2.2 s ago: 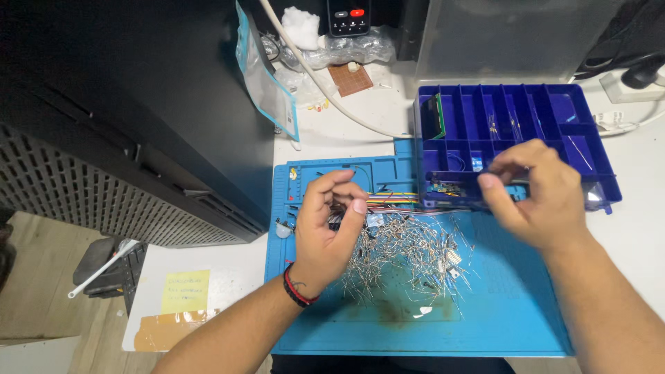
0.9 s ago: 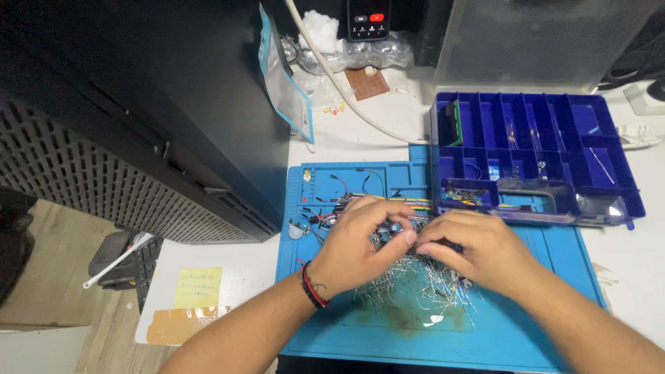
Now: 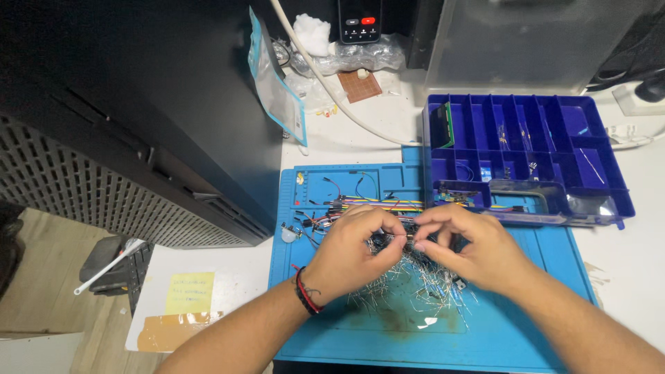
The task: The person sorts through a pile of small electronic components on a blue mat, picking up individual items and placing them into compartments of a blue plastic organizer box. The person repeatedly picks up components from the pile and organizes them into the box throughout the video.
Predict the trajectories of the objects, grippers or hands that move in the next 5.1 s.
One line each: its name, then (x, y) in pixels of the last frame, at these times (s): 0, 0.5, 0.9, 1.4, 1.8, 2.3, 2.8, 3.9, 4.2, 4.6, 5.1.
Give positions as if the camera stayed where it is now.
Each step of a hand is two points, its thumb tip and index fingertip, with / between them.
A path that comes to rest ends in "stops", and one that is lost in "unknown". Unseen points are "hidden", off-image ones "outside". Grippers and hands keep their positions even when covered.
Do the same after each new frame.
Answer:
small wire-lead component: (410, 239) (420, 239) (415, 244) (422, 249) (419, 245) (422, 245) (419, 249) stops
left hand: (406, 238)/(401, 236) (412, 251)/(420, 227) (409, 241)/(413, 234) (414, 248)/(417, 247) (409, 243)/(412, 243) (413, 247)/(418, 236) (411, 249)/(416, 244) (412, 245)/(416, 243) (411, 246)/(417, 243) (409, 249)/(407, 249) (409, 245)/(409, 244)
right hand: (424, 245)/(419, 222) (429, 243)/(426, 219) (424, 248)/(416, 224) (423, 254)/(434, 255) (426, 253)/(431, 250) (431, 243)/(433, 248) (429, 248)/(431, 253) (427, 246)/(426, 238) (426, 244)/(420, 244) (423, 248)/(420, 249) (424, 242)/(418, 242)

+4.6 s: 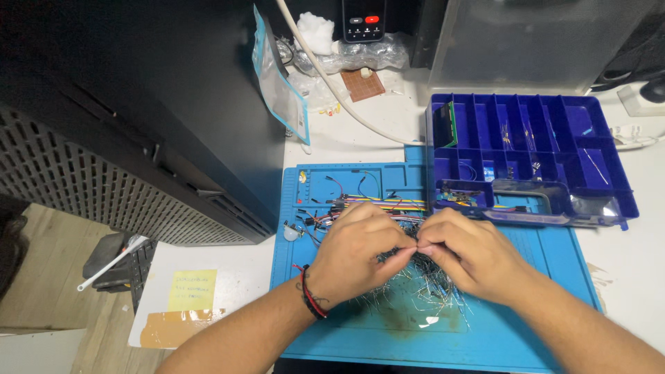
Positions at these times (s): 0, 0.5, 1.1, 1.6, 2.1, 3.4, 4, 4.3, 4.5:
left hand: (411, 247)/(410, 247) (411, 243)/(412, 242) (413, 245)/(413, 243) (420, 251)/(421, 239) stops
right hand: (425, 246)/(422, 248) (426, 241)/(420, 240) (428, 241)/(425, 244) (433, 251)/(435, 216) (434, 239)/(426, 230) (426, 245)/(423, 244) stops

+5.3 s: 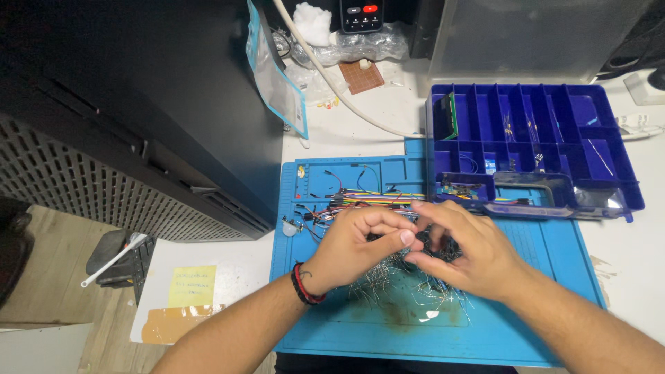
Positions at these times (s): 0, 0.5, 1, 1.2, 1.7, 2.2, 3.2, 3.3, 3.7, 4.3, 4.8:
small wire-lead component: hidden hidden hidden hidden hidden hidden (421, 233) (418, 234) (428, 218) (420, 238) (423, 237)
left hand: (412, 239)/(418, 229) (406, 225)/(412, 203) (404, 224)/(407, 209) (394, 216)/(395, 200) (340, 192)/(326, 167) (338, 195)/(327, 165) (412, 244)/(414, 231) (406, 236)/(411, 232) (411, 248)/(412, 220) (402, 220)/(407, 219) (419, 238)/(419, 234)
right hand: (416, 252)/(415, 206) (456, 209)/(465, 166) (525, 136)/(558, 78) (537, 134)/(579, 106) (429, 237)/(426, 221) (380, 280)/(376, 247) (430, 233)/(432, 235) (428, 234)/(429, 237) (439, 224)/(440, 228) (423, 241)/(433, 246) (424, 239)/(425, 239)

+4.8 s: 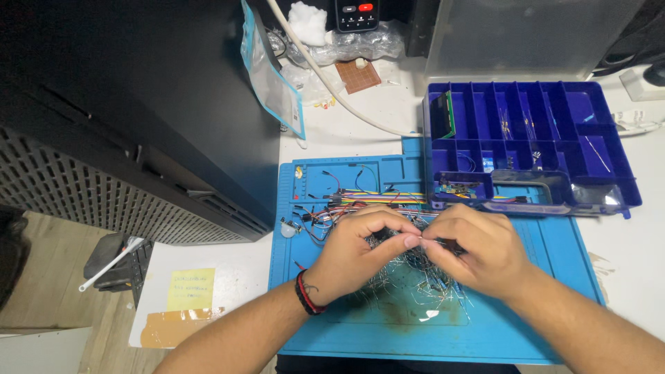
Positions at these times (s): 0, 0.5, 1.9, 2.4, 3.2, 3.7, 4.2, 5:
small wire-lead component: (422, 237) (421, 240) (427, 249) (429, 251) (425, 248) (424, 240) (423, 231) hidden
left hand: (418, 238)/(418, 233) (417, 244)/(419, 234) (420, 250)/(429, 244) (423, 256)/(432, 246) (418, 248)/(427, 244) (414, 242)/(422, 239) (410, 235)/(417, 234) (403, 225)/(403, 224)
right hand: (423, 239)/(424, 238) (426, 239)/(425, 240) (427, 247)/(429, 250) (428, 249)/(431, 251) (429, 245)/(429, 246) (432, 239)/(428, 239) (431, 230)/(428, 228) (550, 120)/(570, 109)

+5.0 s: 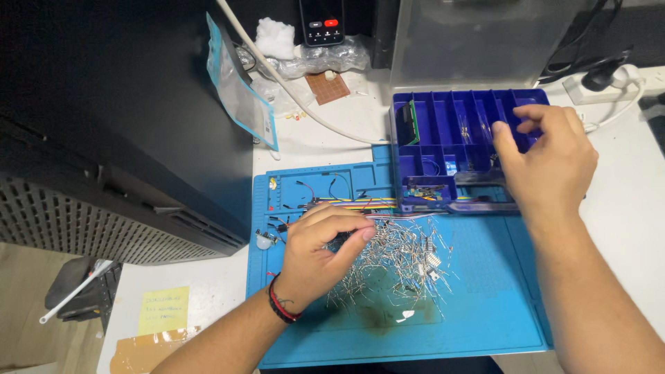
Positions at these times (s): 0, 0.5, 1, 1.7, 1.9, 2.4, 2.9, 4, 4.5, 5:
left hand: (372, 229)/(371, 229) (360, 229)/(326, 258) (352, 224)/(325, 257) (380, 245)/(383, 231) (379, 240)/(382, 232) (381, 240)/(384, 235) (380, 238)/(378, 237) (377, 238)/(381, 232) (378, 239)/(382, 233) (379, 241)/(387, 234)
right hand: (502, 125)/(518, 114) (431, 213)/(428, 206) (388, 250)/(387, 241) (394, 241)/(396, 240) (394, 240)/(395, 239) (395, 238)/(391, 239) (403, 234)/(403, 240) (394, 239)/(390, 239) (390, 245)/(390, 244) (392, 247)/(393, 248)

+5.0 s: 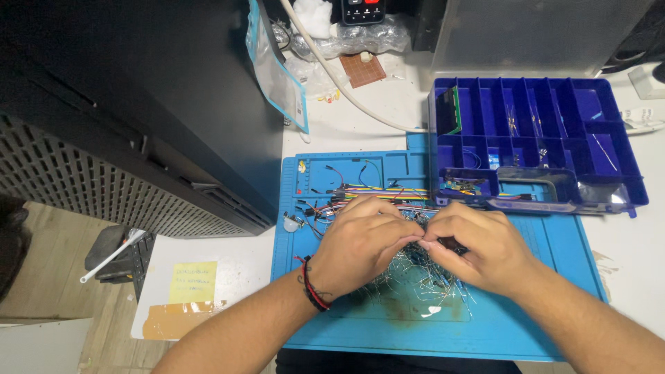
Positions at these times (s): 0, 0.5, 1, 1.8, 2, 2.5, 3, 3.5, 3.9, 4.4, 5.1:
small wire-lead component: (421, 239) (422, 238) (422, 235) (416, 225) (417, 227) (422, 235) (424, 233) (425, 237) (421, 231) (423, 219) (420, 232)
left hand: (413, 233)/(423, 227) (412, 235)/(422, 227) (412, 233)/(420, 225) (409, 227)/(411, 211) (413, 231)/(415, 215) (418, 234)/(426, 229) (417, 233)/(425, 226) (421, 239)/(425, 230) (415, 231)/(420, 227) (409, 227)/(408, 223) (415, 234)/(421, 230)
right hand: (425, 241)/(426, 242) (426, 238)/(426, 240) (429, 235)/(427, 238) (426, 228)/(419, 224) (426, 227)/(421, 226) (427, 231)/(430, 229) (431, 233)/(431, 215) (431, 234)/(426, 236) (433, 227)/(426, 228) (442, 223)/(434, 226) (429, 230)/(421, 231)

